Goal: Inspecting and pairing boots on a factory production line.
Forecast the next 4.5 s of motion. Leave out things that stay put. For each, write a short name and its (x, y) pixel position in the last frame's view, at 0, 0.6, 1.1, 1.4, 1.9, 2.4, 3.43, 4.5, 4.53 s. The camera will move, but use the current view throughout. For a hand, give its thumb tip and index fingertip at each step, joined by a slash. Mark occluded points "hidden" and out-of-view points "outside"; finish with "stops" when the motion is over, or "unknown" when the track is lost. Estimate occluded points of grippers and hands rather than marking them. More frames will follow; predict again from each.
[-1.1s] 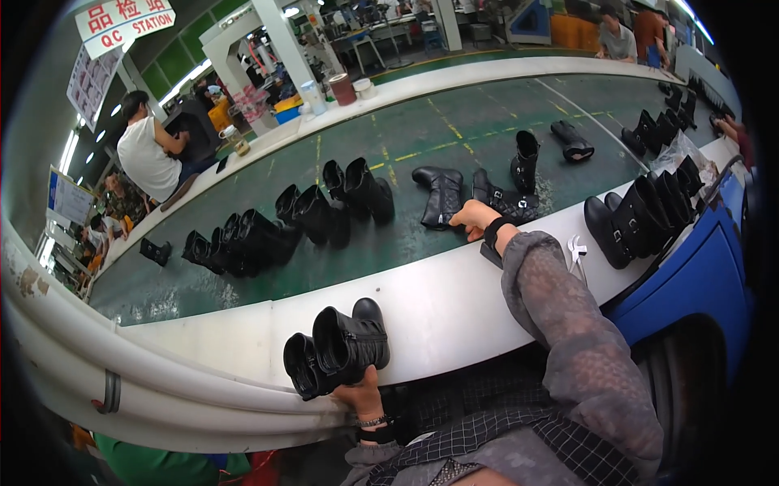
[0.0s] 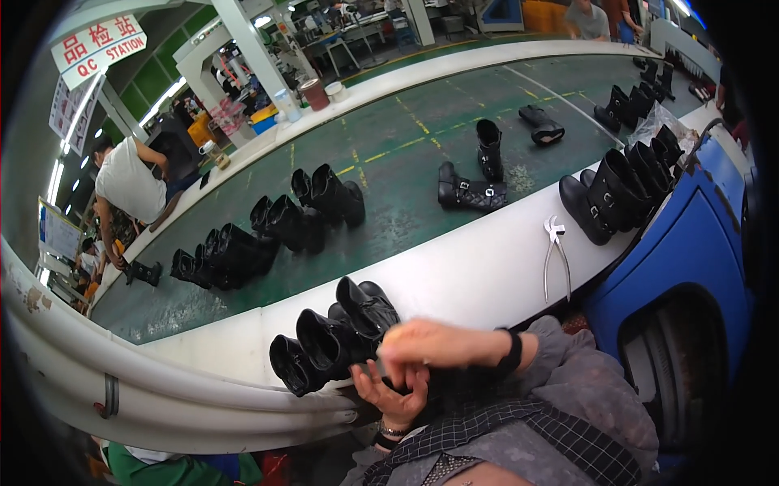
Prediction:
black buckled boot: (369, 311) (373, 316) (382, 309) (381, 312) (382, 314) (332, 312) stops
black buckled boot: (469, 192) (465, 195) (449, 188) (421, 237) (448, 304) (434, 303) (372, 321) (375, 316) (375, 316)
black buckled boot: (489, 151) (489, 151) (489, 151) (489, 151) (489, 151) (489, 151) (483, 153) (497, 215) (500, 221)
left hand: (418, 378)/(364, 373) (423, 352)/(387, 345) (427, 349)/(400, 340) (424, 351)/(397, 341) (418, 357)/(394, 345) (399, 371)/(366, 368) (398, 349)/(397, 357) (409, 343)/(408, 357) (417, 343)/(416, 352)
right hand: (380, 351)/(394, 373) (489, 196)/(500, 196) (456, 165)/(463, 169) (433, 225)/(454, 223) (499, 265)/(493, 245) (457, 309)/(436, 302) (476, 191)/(485, 175) (541, 204)/(514, 196) (544, 216)/(519, 203)

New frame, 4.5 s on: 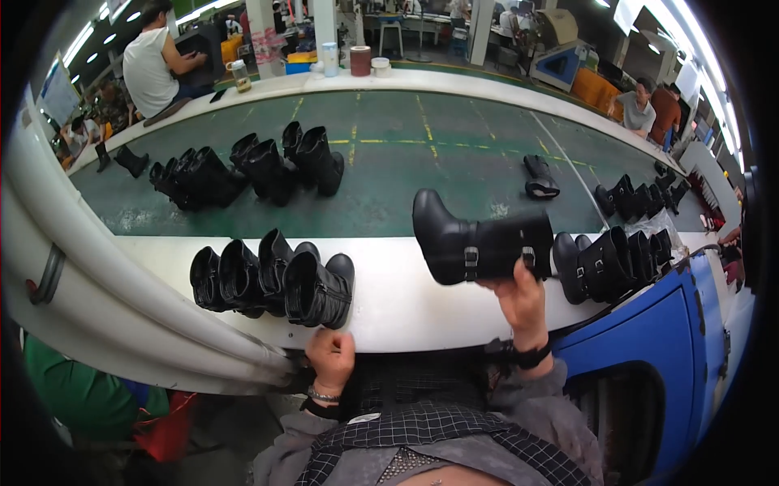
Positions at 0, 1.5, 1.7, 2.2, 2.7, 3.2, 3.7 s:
black buckled boot: (478, 244) (390, 284) (392, 285) (385, 289) (378, 283) (397, 285) (373, 294)
left hand: (348, 333)/(343, 341) (398, 346)/(374, 299) (390, 340)/(365, 299) (378, 329)/(357, 304) (372, 326)/(354, 302) (379, 327)/(361, 308) (351, 341)/(330, 327)
right hand: (521, 259)/(501, 237) (388, 327)/(393, 292) (384, 329)/(385, 295) (396, 322)/(392, 294) (485, 182)/(496, 166) (503, 178)/(534, 174) (514, 184)/(524, 177)

